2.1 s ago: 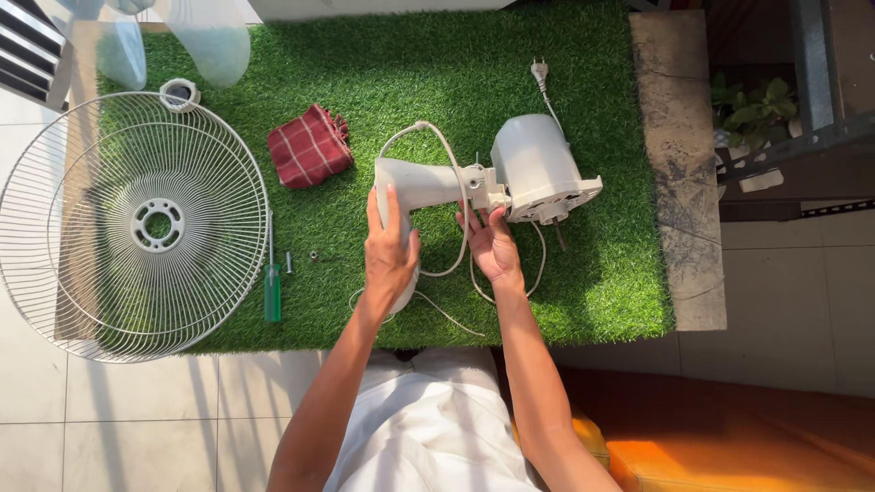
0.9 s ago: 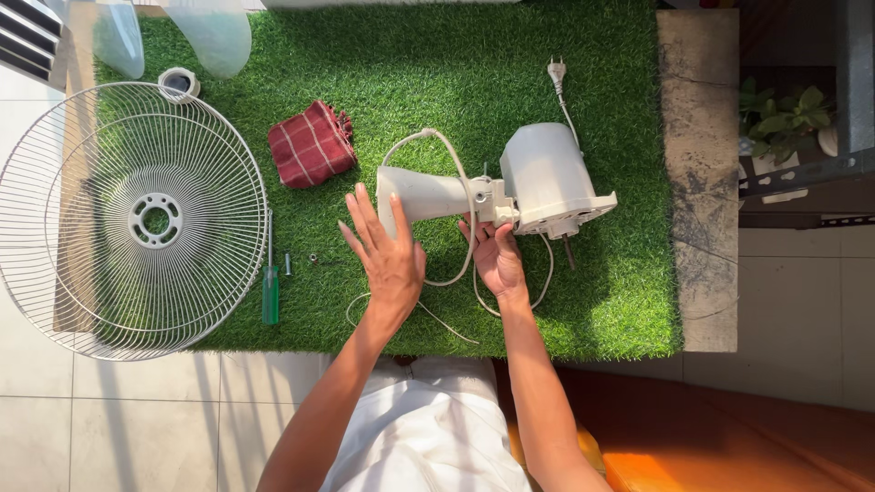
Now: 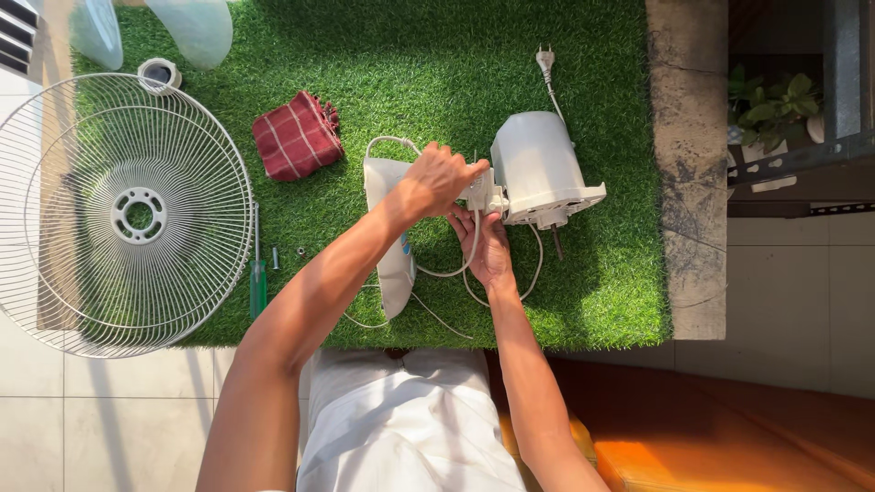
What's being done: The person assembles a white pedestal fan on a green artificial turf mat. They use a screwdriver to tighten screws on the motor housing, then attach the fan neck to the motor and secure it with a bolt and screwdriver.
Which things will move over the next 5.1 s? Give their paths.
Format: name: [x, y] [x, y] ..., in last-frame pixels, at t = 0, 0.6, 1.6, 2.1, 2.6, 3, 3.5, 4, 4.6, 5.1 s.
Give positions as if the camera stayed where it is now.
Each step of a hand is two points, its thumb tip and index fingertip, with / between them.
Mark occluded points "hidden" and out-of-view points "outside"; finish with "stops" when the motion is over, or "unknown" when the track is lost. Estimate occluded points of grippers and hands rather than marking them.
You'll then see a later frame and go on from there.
white fan body with motor housing and cord: [476, 193] [476, 196] [469, 212] [471, 214] [473, 212] [473, 212] [473, 208] [469, 202] [470, 203] [462, 208]
left hand: [458, 222]/[482, 165] [452, 203]/[472, 173] [451, 230]/[462, 192] [447, 214]/[457, 194] [451, 225]/[463, 186] [452, 221]/[463, 185] [452, 209]/[460, 184] [453, 210]/[460, 182] [461, 240]/[506, 179] [533, 220]/[558, 190]
right hand: [494, 214]/[472, 201] [499, 220]/[473, 195] [489, 225]/[475, 199] [492, 225]/[481, 202] [499, 226]/[480, 200] [497, 224]/[481, 201] [505, 219]/[481, 194] [501, 217]/[476, 193] [543, 213]/[533, 216] [863, 56]/outside

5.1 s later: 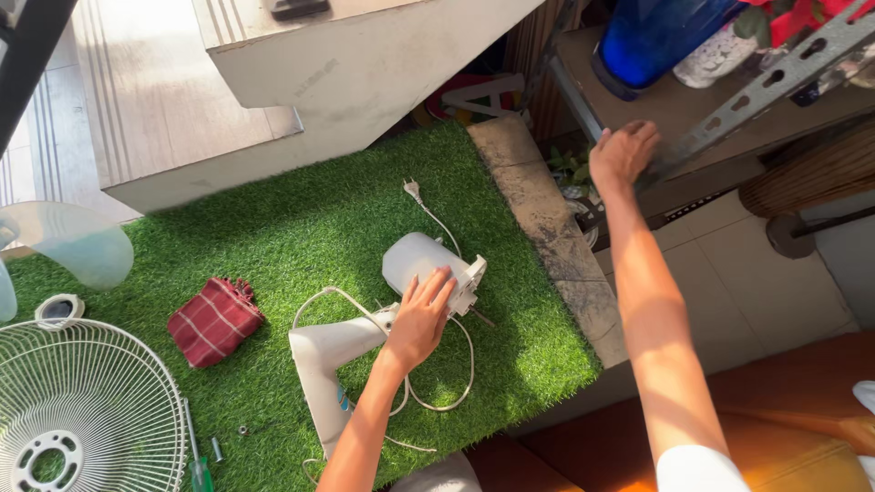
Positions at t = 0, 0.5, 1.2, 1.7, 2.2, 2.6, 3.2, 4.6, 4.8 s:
white fan body with motor housing and cord: [388, 321] [389, 316] [382, 302] [398, 321] stops
silver bolt: [216, 448] [216, 448] [216, 448] [216, 448] [218, 440] [232, 443] [287, 469] outside outside
small metal washer: hidden hidden hidden hidden [292, 426] [258, 457] outside outside outside
left hand: [445, 309]/[453, 279] [443, 308]/[448, 277] [427, 313]/[426, 301] [266, 395]/[260, 386] [226, 455]/[218, 443] [236, 455]/[228, 448] [281, 491]/[277, 484] outside outside
right hand: [607, 131]/[638, 124] [602, 129]/[631, 122] [466, 212]/[471, 210] [336, 343]/[336, 337] [309, 393]/[310, 385] [288, 426]/[284, 418] [304, 450]/[292, 447] [240, 432]/[227, 417] [252, 414]/[245, 409]

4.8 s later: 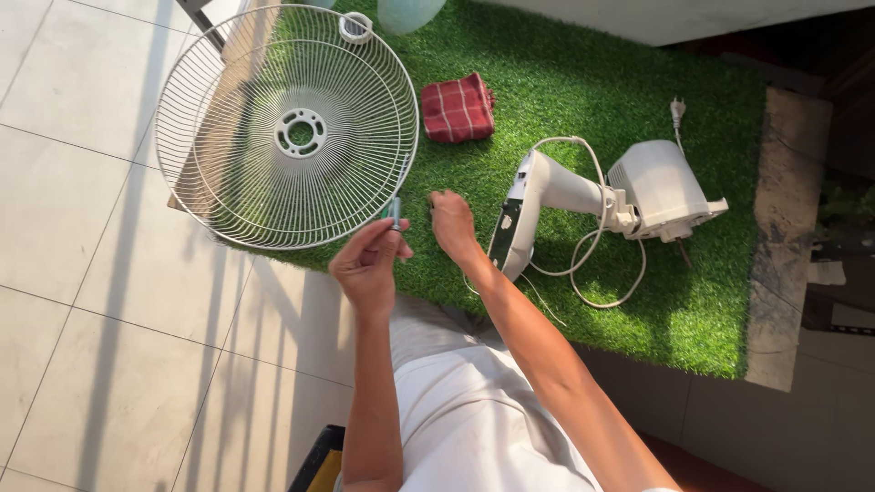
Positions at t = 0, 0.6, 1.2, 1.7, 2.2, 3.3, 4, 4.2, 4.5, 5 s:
silver bolt: [396, 213] [466, 230] [561, 255] [591, 262] [636, 242] [607, 207] [609, 202] [607, 205] hidden hidden
small metal nut: [431, 205] hidden hidden [556, 268] [589, 255] hidden hidden hidden hidden hidden
left hand: [394, 232]/[388, 217] [464, 246]/[465, 234] [524, 256]/[527, 243] [556, 271]/[558, 260] [588, 253]/[590, 247] [581, 222]/[579, 215] stops
right hand: [434, 207]/[432, 200] [471, 232]/[458, 225] [556, 268]/[537, 264] [589, 271]/[574, 253] [635, 242]/[636, 245] [608, 206]/[615, 200] [614, 200]/[615, 191] [611, 201]/[612, 195] stops

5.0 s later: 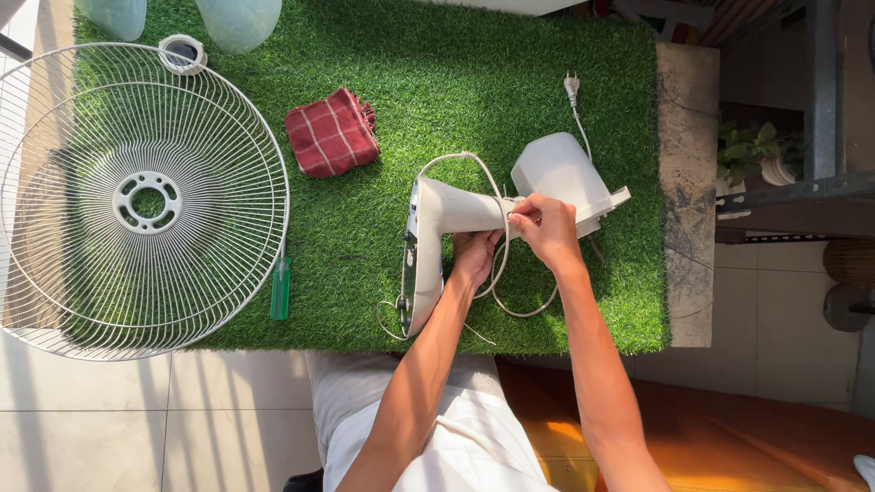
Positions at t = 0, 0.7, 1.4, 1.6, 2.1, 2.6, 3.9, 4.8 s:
left hand: [493, 221]/[491, 213] [486, 220]/[490, 211] [497, 221]/[495, 212] [496, 223]/[495, 212] [499, 226]/[500, 216] [499, 225]/[500, 216] [498, 230]/[502, 218] [497, 245]/[484, 212]

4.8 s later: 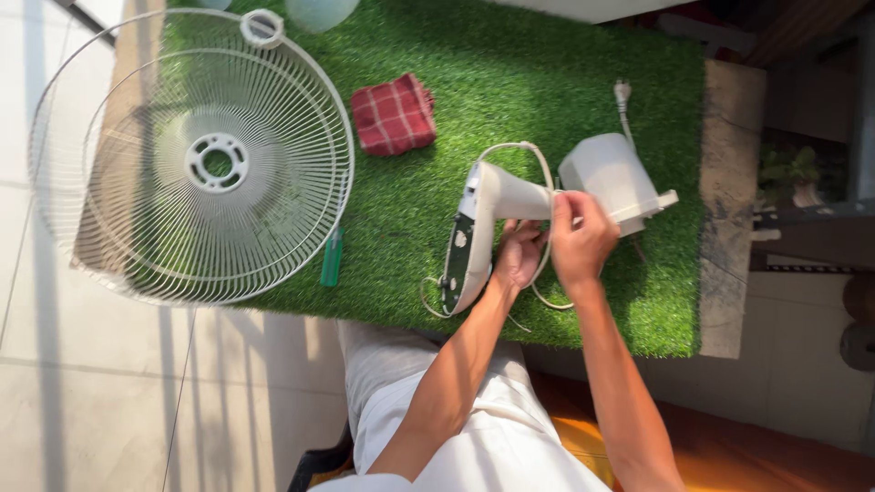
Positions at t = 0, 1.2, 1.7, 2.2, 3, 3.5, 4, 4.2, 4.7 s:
green-handled screwdriver: [335, 238] [643, 260] [635, 260] [626, 242] [624, 245] [617, 239] [620, 236] [618, 229] [610, 241]
left hand: [536, 234]/[526, 203] [543, 209]/[538, 203] [547, 209]/[541, 203] [546, 209]/[543, 202] [549, 204]/[546, 195] [549, 202]/[547, 194] [548, 199]/[547, 192] [544, 198]/[544, 189] [536, 198]/[537, 190]
right hand: [552, 197]/[560, 197] [687, 280]/[693, 262] [662, 281]/[675, 267] [643, 258]/[654, 246] [637, 268]/[656, 253] [624, 263]/[659, 235] [629, 250]/[647, 241] [629, 227]/[657, 233] [615, 263]/[622, 249]

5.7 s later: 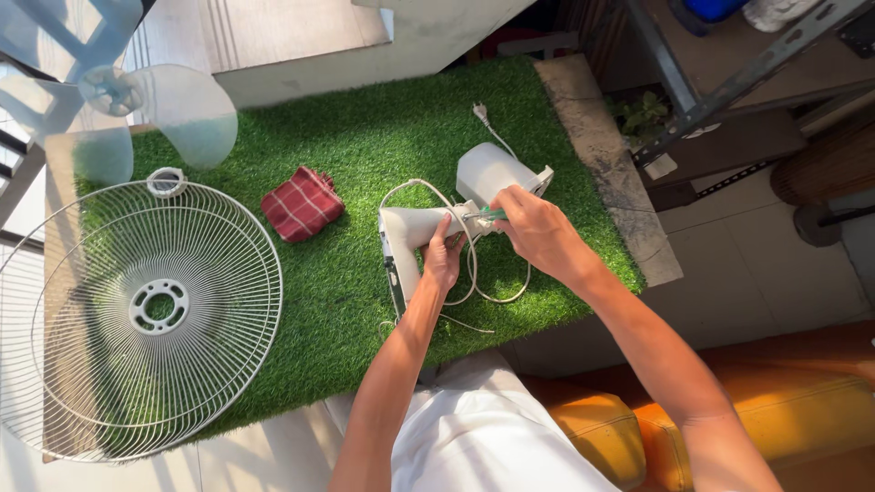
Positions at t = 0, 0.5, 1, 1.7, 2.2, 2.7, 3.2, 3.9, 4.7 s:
green-handled screwdriver: [492, 213] [491, 214] [493, 225] [513, 226] [520, 221] [520, 222] [510, 225] stops
right hand: [494, 228]/[499, 209] [486, 223]/[501, 203] [490, 231]/[497, 214] [503, 231]/[515, 212] [502, 224]/[527, 207] [509, 227]/[521, 210] [503, 216]/[520, 205] [510, 230]/[516, 211] [504, 216]/[529, 201]

